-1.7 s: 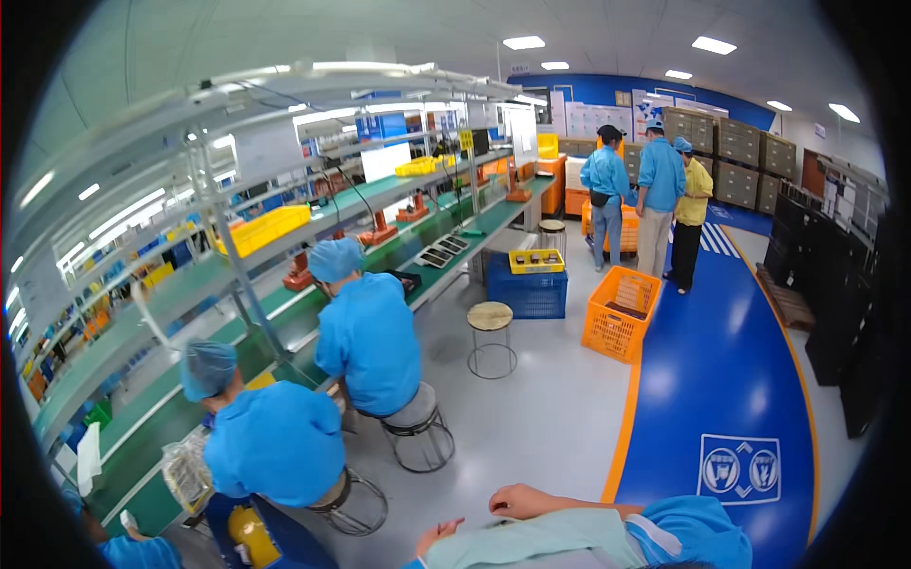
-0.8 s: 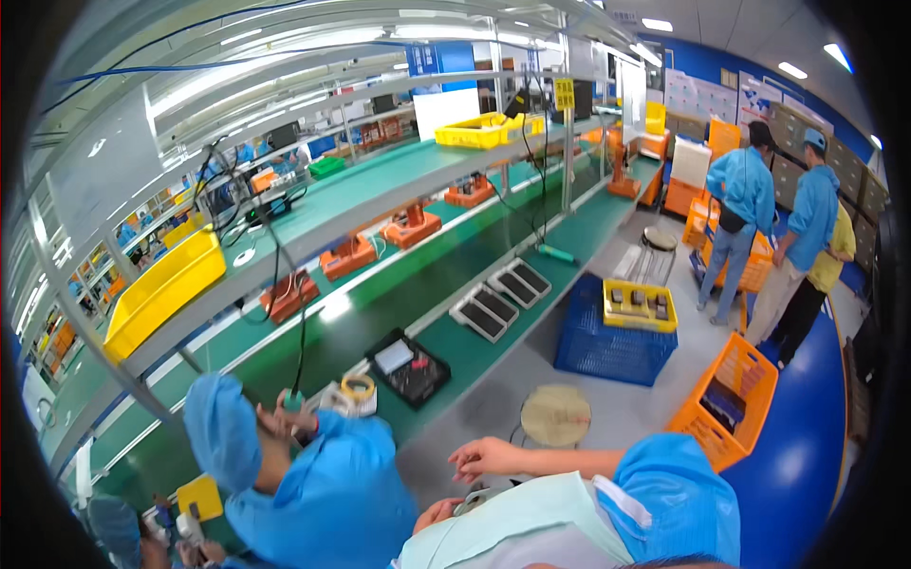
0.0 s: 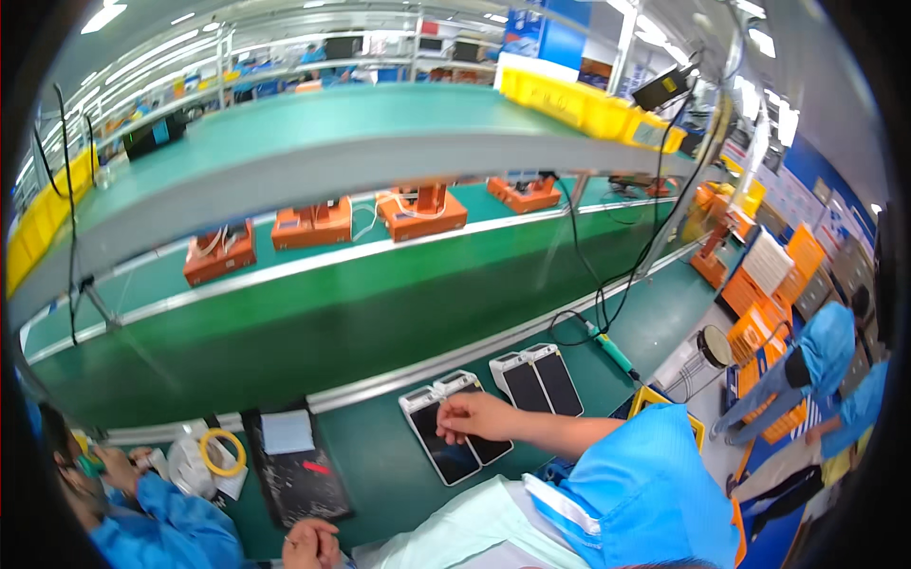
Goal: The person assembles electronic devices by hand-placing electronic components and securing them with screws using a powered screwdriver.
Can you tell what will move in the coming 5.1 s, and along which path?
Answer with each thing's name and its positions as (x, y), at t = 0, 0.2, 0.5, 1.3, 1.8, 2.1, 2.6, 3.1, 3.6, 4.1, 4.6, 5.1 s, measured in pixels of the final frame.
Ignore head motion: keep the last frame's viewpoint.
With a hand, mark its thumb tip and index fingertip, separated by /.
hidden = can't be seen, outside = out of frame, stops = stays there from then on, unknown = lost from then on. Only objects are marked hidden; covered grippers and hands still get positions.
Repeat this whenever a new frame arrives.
white handheld terminal with black screen: (438, 435) (438, 435) (438, 435) (369, 376) (342, 335) (361, 323) (338, 326) stops
white handheld terminal with black screen: (480, 431) (480, 431) (480, 431) (480, 431) (480, 431) (480, 431) (459, 419) (394, 325) (378, 309) (348, 306) stops
white handheld terminal with black screen: (522, 387) (522, 387) (522, 387) (522, 387) (522, 387) (522, 387) (503, 401) (474, 328) (447, 292) (419, 285) stops
white handheld terminal with black screen: (555, 380) (555, 380) (555, 380) (532, 362) (423, 304) (432, 301) (397, 302) stops
left hand: (310, 528)/(333, 532) (376, 502)/(390, 503) (378, 464)/(379, 463) (344, 387)/(350, 396) (327, 334)/(323, 338) (339, 324)/(333, 332) (456, 440)/(447, 444) (391, 335)/(387, 345) (375, 314)/(364, 318) (423, 505)/(424, 507) (383, 492)/(386, 496) (379, 480)/(384, 481)
right hand: (444, 424)/(442, 427) (515, 378)/(501, 374) (572, 361)/(565, 362) (544, 343)/(540, 356) (438, 286)/(442, 300) (439, 290)/(447, 304) (513, 412)/(527, 416) (485, 323)/(481, 334) (456, 290)/(460, 296) (537, 430)/(528, 436) (496, 451)/(495, 455) (444, 460)/(438, 455)

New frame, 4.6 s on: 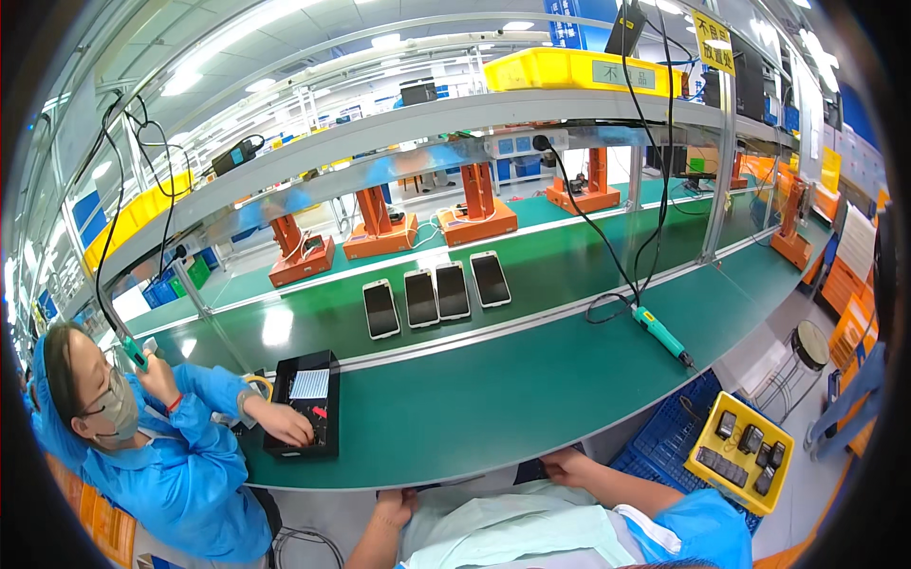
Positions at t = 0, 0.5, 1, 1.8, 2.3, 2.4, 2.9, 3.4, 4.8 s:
left hand: (404, 474)/(405, 479) (403, 460)/(407, 463) (404, 427)/(407, 431) (434, 460)/(434, 464) (440, 482)/(449, 481) (441, 483)/(448, 479) (418, 486)/(419, 480) (412, 483)/(411, 474) (473, 479)/(479, 479)
right hand: (541, 456)/(540, 460) (482, 458)/(477, 451) (478, 459)/(473, 451) (474, 468)/(468, 458) (460, 474)/(459, 468) (461, 474)/(461, 469) (466, 477)/(464, 471) (489, 473)/(481, 464) (520, 471)/(518, 469)

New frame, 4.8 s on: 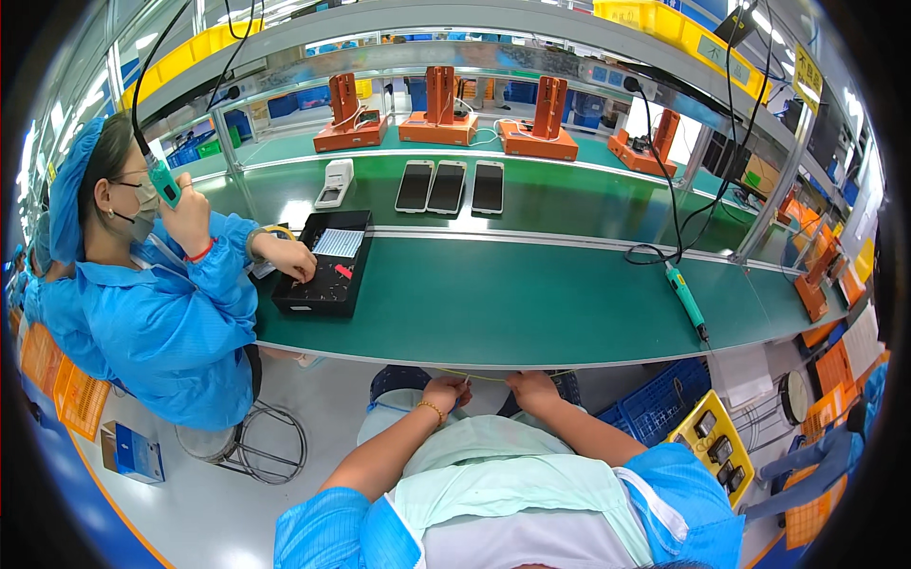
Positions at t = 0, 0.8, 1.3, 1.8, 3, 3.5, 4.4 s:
teal electric screwdriver: (686, 297) (686, 297) (686, 297) (686, 297) (686, 297) (686, 297) (743, 394)
left hand: (466, 383)/(470, 385) (467, 381)/(472, 382) (466, 375)/(471, 377) (455, 367)/(452, 355) (522, 297)/(527, 303) (506, 272)/(513, 279) (521, 284)/(527, 286)
right hand: (513, 387)/(511, 386) (512, 389)/(511, 385) (515, 385)/(510, 375) (522, 391)/(514, 379) (526, 305)/(528, 268) (649, 285)/(658, 281) (732, 396)/(739, 396)

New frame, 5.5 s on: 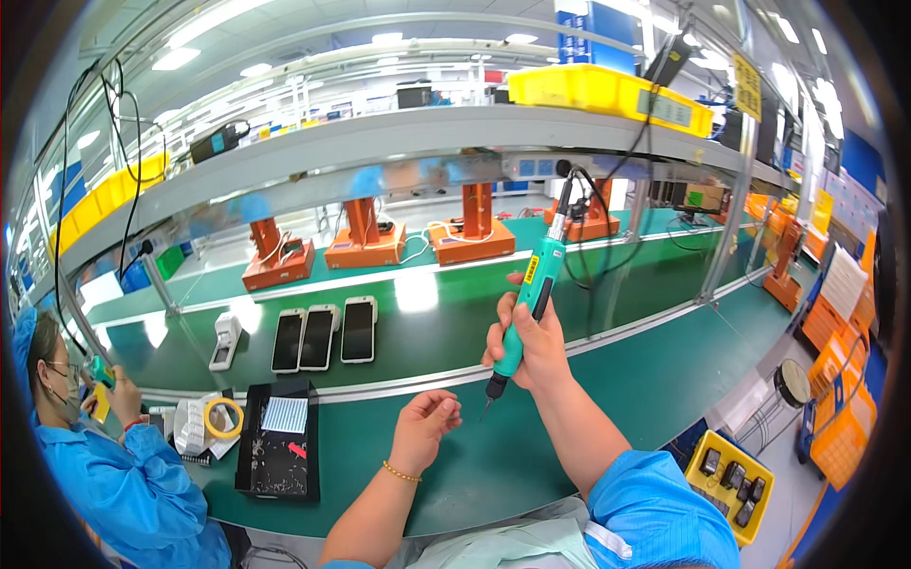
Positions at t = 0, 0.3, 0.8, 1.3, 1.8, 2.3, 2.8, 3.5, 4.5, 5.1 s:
teal electric screwdriver: (525, 310) (504, 312) (500, 316) (499, 318) (499, 319) (502, 317) (502, 318) (503, 318) stops
left hand: (447, 400)/(451, 397) (456, 417)/(454, 410) (463, 424)/(453, 406) (471, 427)/(467, 412) (470, 427)/(468, 418) (467, 429)/(469, 421) (466, 427)/(471, 423) (474, 434)/(474, 423) (455, 413)/(469, 417) (465, 412)/(478, 418)
right hand: (526, 303)/(511, 278) (488, 307)/(488, 296) (490, 309)/(488, 311) (490, 311)/(486, 310) (489, 314)/(485, 312) (492, 310)/(489, 310) (493, 310)/(489, 311) (493, 309)/(491, 313) (496, 306)/(493, 311) (505, 304)/(500, 306)

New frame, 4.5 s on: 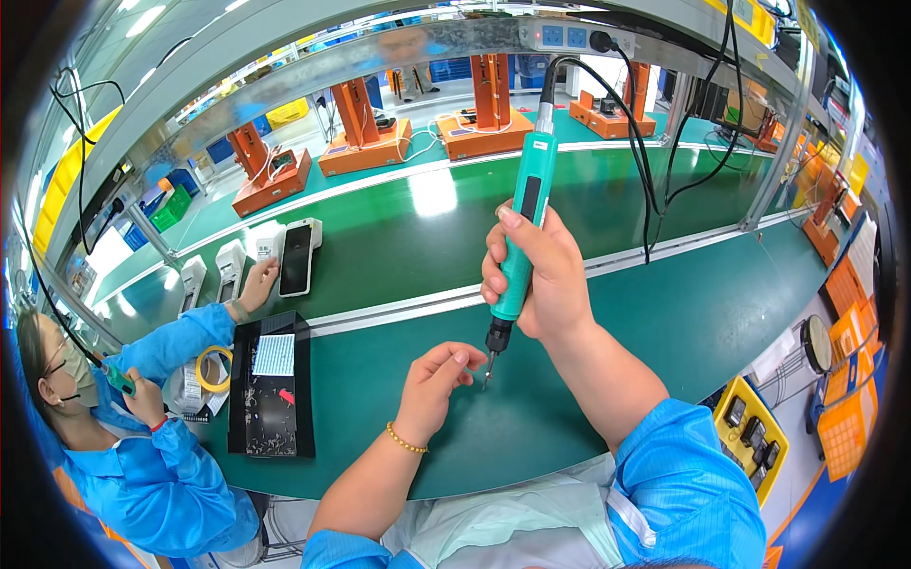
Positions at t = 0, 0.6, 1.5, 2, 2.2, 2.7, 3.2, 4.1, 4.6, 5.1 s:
teal electric screwdriver: (522, 230) (534, 228) (509, 252) (518, 314) (528, 303) (513, 321) (511, 327) (497, 329) stops
left hand: (461, 352)/(479, 357) (473, 351)/(490, 357) (483, 346)/(490, 333) (489, 347)/(492, 333) (490, 350)/(495, 338) (482, 353)/(490, 341) (490, 361)/(494, 347) (250, 357)/(249, 357) (252, 354)/(249, 343) (238, 350)/(243, 338)
right hand: (513, 212)/(508, 219) (526, 209)/(519, 212) (500, 233)/(492, 226) (520, 306)/(504, 300) (526, 293)/(515, 289) (504, 310)/(504, 312) (500, 317)/(506, 322) (482, 324)/(491, 325) stops

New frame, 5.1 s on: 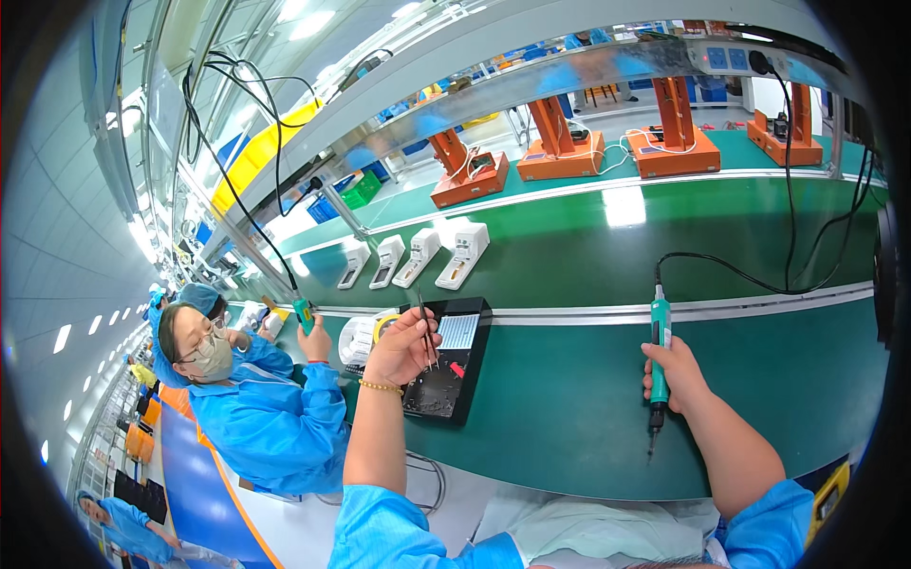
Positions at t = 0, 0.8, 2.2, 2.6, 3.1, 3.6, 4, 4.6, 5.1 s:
metal tweezers: (426, 329) (433, 322) hidden (441, 317) (446, 308) (460, 298) hidden hidden hidden

